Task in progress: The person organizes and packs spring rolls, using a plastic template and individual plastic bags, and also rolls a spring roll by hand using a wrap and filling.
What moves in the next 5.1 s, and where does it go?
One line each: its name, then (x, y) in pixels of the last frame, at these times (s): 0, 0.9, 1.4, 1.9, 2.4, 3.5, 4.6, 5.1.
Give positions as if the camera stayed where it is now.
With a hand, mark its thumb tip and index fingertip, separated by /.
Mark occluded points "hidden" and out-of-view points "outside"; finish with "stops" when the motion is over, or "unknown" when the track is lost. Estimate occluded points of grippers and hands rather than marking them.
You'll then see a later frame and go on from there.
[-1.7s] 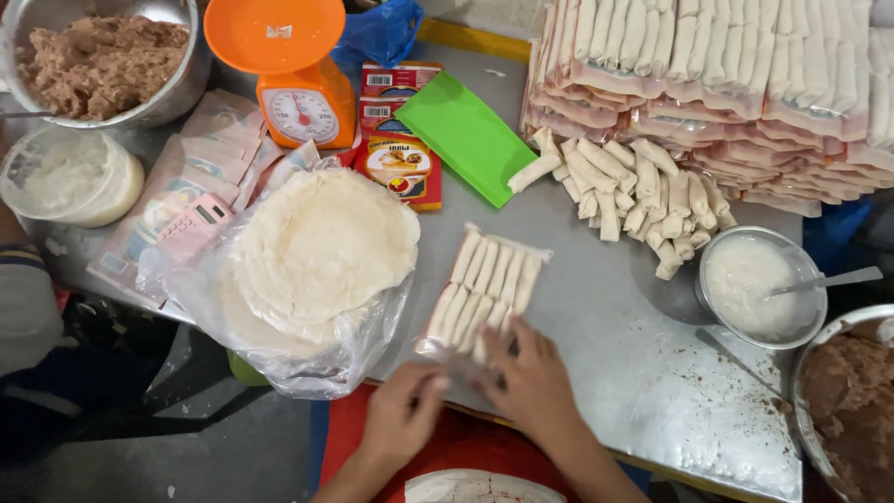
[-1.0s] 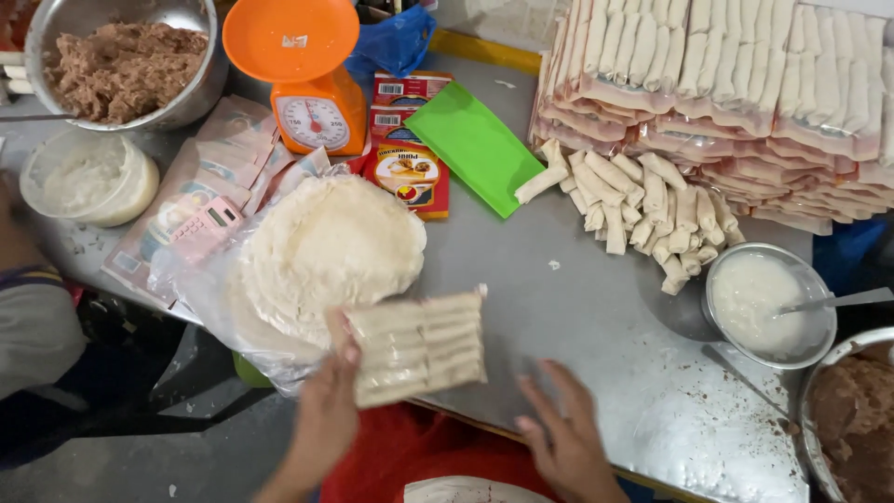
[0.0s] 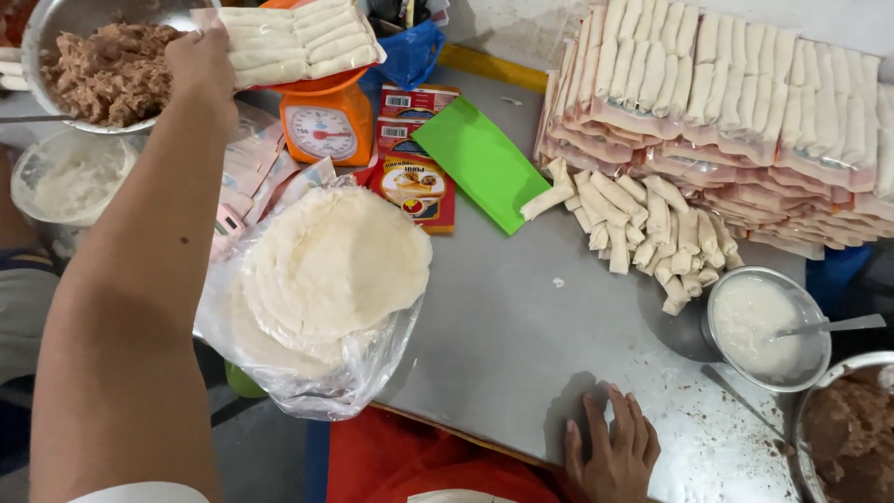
filled pack of spring rolls: (293, 42) (297, 43) (306, 21) (662, 38) (652, 68) stops
green plastic template: (482, 162) (482, 162) (482, 162) (482, 162) (485, 164) (554, 375) (540, 365) (540, 365)
spring roll: hidden hidden hidden hidden hidden (504, 367) (511, 393) (512, 402)
spring roll: (546, 201) (546, 201) (546, 201) (546, 201) (546, 201) (508, 216) (508, 377) (520, 390)
spring roll: hidden hidden hidden hidden hidden hidden (515, 359) (525, 377)
spring roll: hidden hidden hidden hidden hidden hidden (520, 334) (511, 352)
left hand: (213, 25)/(215, 41) (213, 19)/(225, 53) (261, 5)/(281, 7) (642, 63)/(648, 65) (451, 200)/(475, 192) (506, 217)/(506, 213) (511, 398)/(518, 380) (514, 407)/(522, 370)
right hand: (573, 419)/(587, 397) (576, 418)/(594, 394) (572, 419)/(592, 394) (568, 418)/(588, 395) (600, 280)/(627, 248) (511, 390)/(511, 359) (544, 376)/(539, 362) (534, 362)/(532, 348)

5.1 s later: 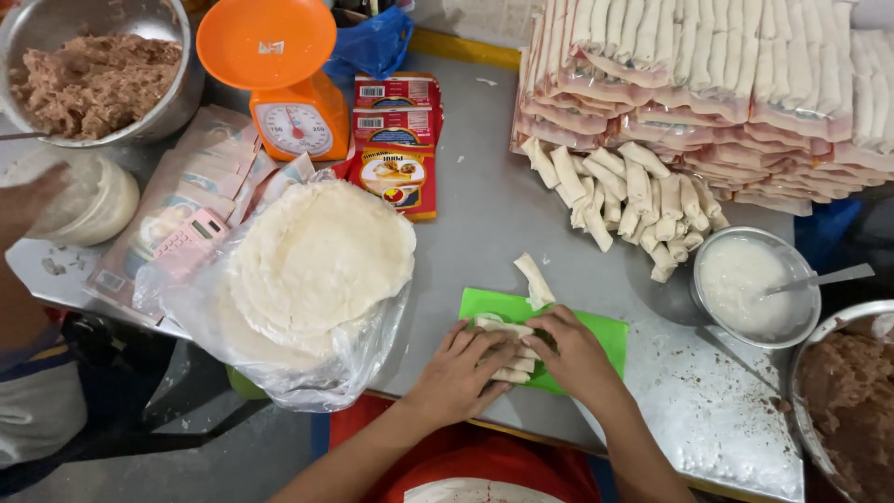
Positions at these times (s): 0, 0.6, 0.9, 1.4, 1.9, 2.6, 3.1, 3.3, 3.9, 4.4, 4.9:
spring roll: (508, 376) (487, 361) (489, 363) (491, 364) (489, 366) (491, 366) (480, 364) (472, 362) hidden hidden (434, 362)
spring roll: (515, 363) (493, 347) (496, 351) (496, 353) (495, 355) (496, 355) (485, 351) (473, 348) hidden hidden (441, 348)
spring roll: (521, 351) (501, 335) (505, 339) (506, 341) (504, 343) (504, 342) (493, 339) (474, 334) hidden hidden (444, 334)
spring roll: (506, 328) (566, 341) (555, 318) (517, 328) (514, 331) (514, 333) (507, 329) (475, 321) hidden hidden (451, 321)
spring roll: (532, 279) (532, 279) (532, 279) (519, 251) (499, 303) (503, 316) (497, 315) (472, 305) hidden hidden (459, 309)
spring roll: hidden hidden hidden hidden hidden (570, 259) (505, 297) (474, 290) (463, 283) (451, 292) (461, 295)
left hand: (511, 381)/(517, 344) (497, 371)/(494, 330) (501, 374)/(503, 335) (503, 376)/(509, 326) (501, 376)/(504, 325) (504, 374)/(510, 312) (465, 330)/(438, 272) (457, 311)/(444, 263) (523, 346)/(510, 293) (503, 358)/(495, 305) (555, 327)/(547, 312)
right hand: (530, 336)/(527, 323) (593, 358)/(588, 340) (574, 343)/(567, 319) (521, 273)/(537, 256) (527, 316)/(517, 298) (584, 270)/(581, 254) (538, 309)/(544, 272) (493, 311)/(498, 271) (533, 174)/(573, 144) (605, 257)/(612, 250) (585, 331)/(589, 298)

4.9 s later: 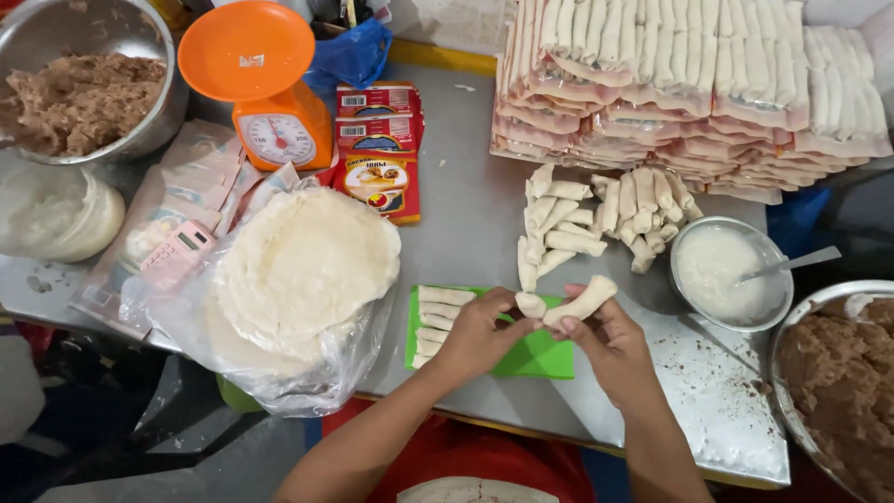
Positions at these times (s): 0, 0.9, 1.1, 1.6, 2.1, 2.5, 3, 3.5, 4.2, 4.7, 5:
spring roll: (529, 303) (527, 367) (528, 371) (524, 368) (523, 369) (523, 368) (522, 364) (521, 369) (513, 370) stops
spring roll: (581, 302) (533, 344) (525, 354) (521, 355) (520, 355) (518, 355) (519, 351) (518, 357) (509, 357) stops
spring roll: (527, 263) (527, 263) (527, 263) (534, 279) (523, 339) (521, 340) (518, 336) (521, 343) (513, 342) stops
spring roll: hidden hidden hidden hidden hidden (564, 270) (575, 274) (520, 327) (514, 326) stops
spring roll: hidden hidden hidden hidden hidden hidden hidden hidden (524, 285) (521, 293) (506, 316)
left hand: (539, 322)/(532, 308) (511, 372)/(509, 363) (506, 376)/(511, 362) (517, 378)/(518, 351) (519, 378)/(519, 336) (517, 378)/(523, 336) (518, 375)/(524, 339) (515, 381)/(521, 327) (516, 308)/(518, 284) (516, 304)/(516, 280) (484, 286)/(495, 255)
right hand: (569, 325)/(571, 293) (548, 357)/(540, 343) (539, 356)/(520, 340) (549, 286)/(545, 282) (583, 260)/(591, 238) (577, 298)/(572, 296) (589, 291)/(590, 283) (556, 303)/(532, 277) (527, 306)/(529, 301) (537, 310)/(536, 295) (539, 321)/(522, 309)

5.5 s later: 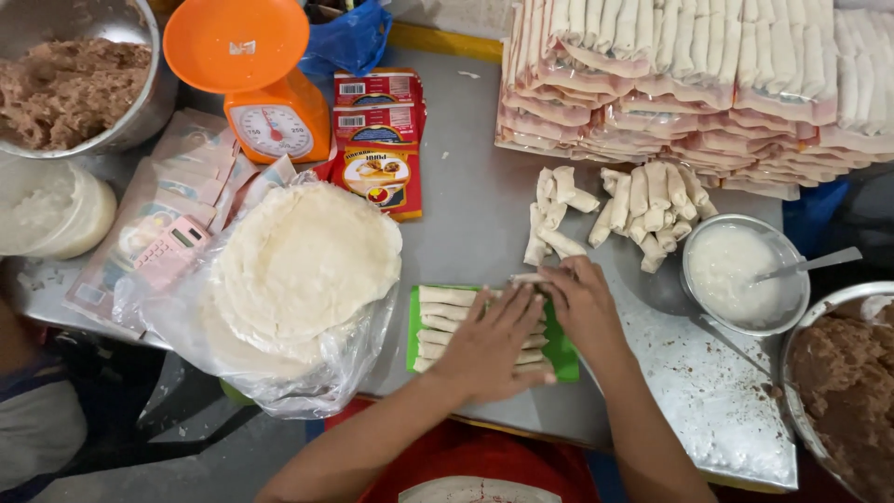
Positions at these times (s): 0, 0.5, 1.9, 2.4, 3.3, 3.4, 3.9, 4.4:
green plastic template: (493, 333) (493, 333) (493, 333) (493, 333) (542, 352) (567, 361) (595, 352) (549, 367)
printed plastic bag: (376, 162) (376, 162) (466, 218) (490, 376) (407, 295) (417, 294) (428, 284) (449, 283)
spring roll: (531, 367) (509, 368) (509, 368) hidden hidden hidden hidden hidden
spring roll: (529, 356) (505, 354) (505, 354) hidden hidden hidden hidden hidden
spring roll: (532, 341) (504, 338) (504, 338) hidden hidden hidden hidden hidden
spring roll: (524, 281) (512, 298) (512, 298) (512, 298) hidden hidden hidden hidden
left hand: (554, 370)/(542, 299) (495, 336)/(482, 267) (475, 267)/(472, 266) (473, 324)/(463, 338) (446, 305)/(435, 264) (454, 299)/(464, 259) (474, 302)/(481, 291) (513, 340)/(520, 316)
right hand: (552, 289)/(542, 273) (555, 295)/(558, 257) (495, 299)/(501, 257) (554, 348)/(553, 350) (540, 410)/(553, 314) (566, 418)/(586, 324) (582, 395)/(620, 340) (557, 419)/(572, 352)

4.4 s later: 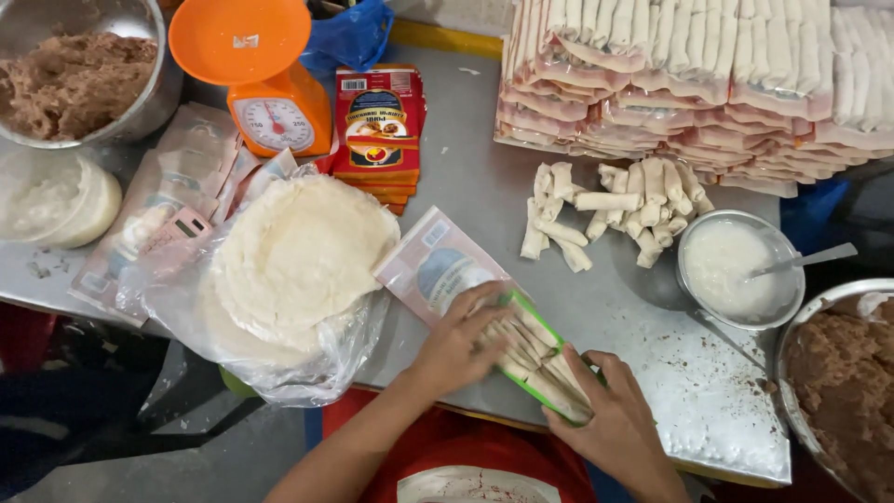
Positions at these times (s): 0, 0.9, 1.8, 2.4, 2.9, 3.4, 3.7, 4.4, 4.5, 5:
green plastic template: (542, 358) (476, 258) (479, 277) (479, 277) (503, 300) (504, 295) (505, 295) (491, 291) stops
printed plastic bag: (444, 274) (545, 309) (542, 328) (541, 349) (558, 364) (579, 370) (685, 359) (572, 318) (563, 318) (539, 410)
left hand: (507, 331)/(515, 308) (554, 315)/(548, 306) (542, 351)/(551, 340) (538, 373)/(540, 359) (503, 275)/(515, 242) (509, 269)/(516, 246) (511, 272)/(515, 244) (554, 333)/(558, 317) (556, 340)/(563, 331) (520, 401)/(491, 408)
right hand: (551, 411)/(566, 345) (556, 353)/(585, 298) (561, 358)/(560, 329) (548, 362)/(542, 366) (572, 370)/(568, 373) (623, 398)/(623, 403) (770, 453)/(754, 409) (670, 395)/(655, 372) (650, 397)/(629, 339) (568, 411)/(571, 352)

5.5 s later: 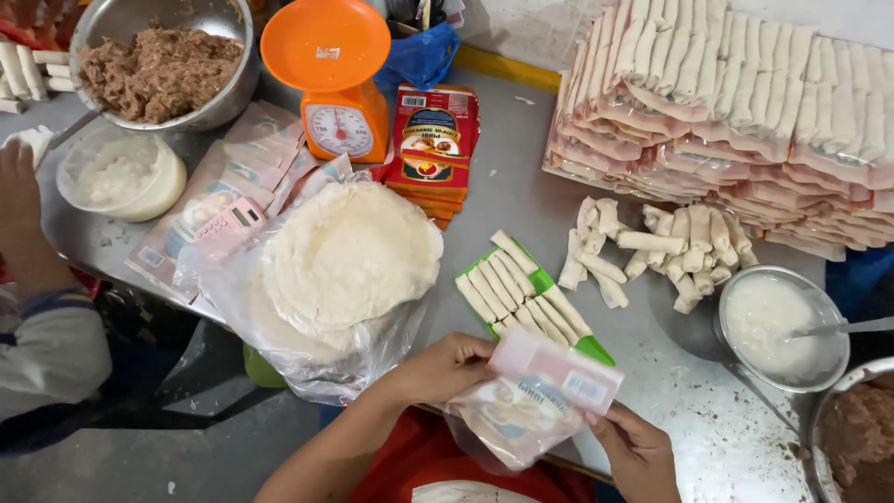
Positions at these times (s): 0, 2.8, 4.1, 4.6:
printed plastic bag: (432, 138) (423, 144) (529, 364) (495, 408)
left hand: (502, 364)/(504, 380) (415, 200)/(415, 181) (531, 415)/(547, 344) (516, 361)/(477, 371)
right hand: (591, 421)/(584, 400) (593, 444)/(607, 425) (566, 386)/(551, 368) (568, 393)/(575, 419)

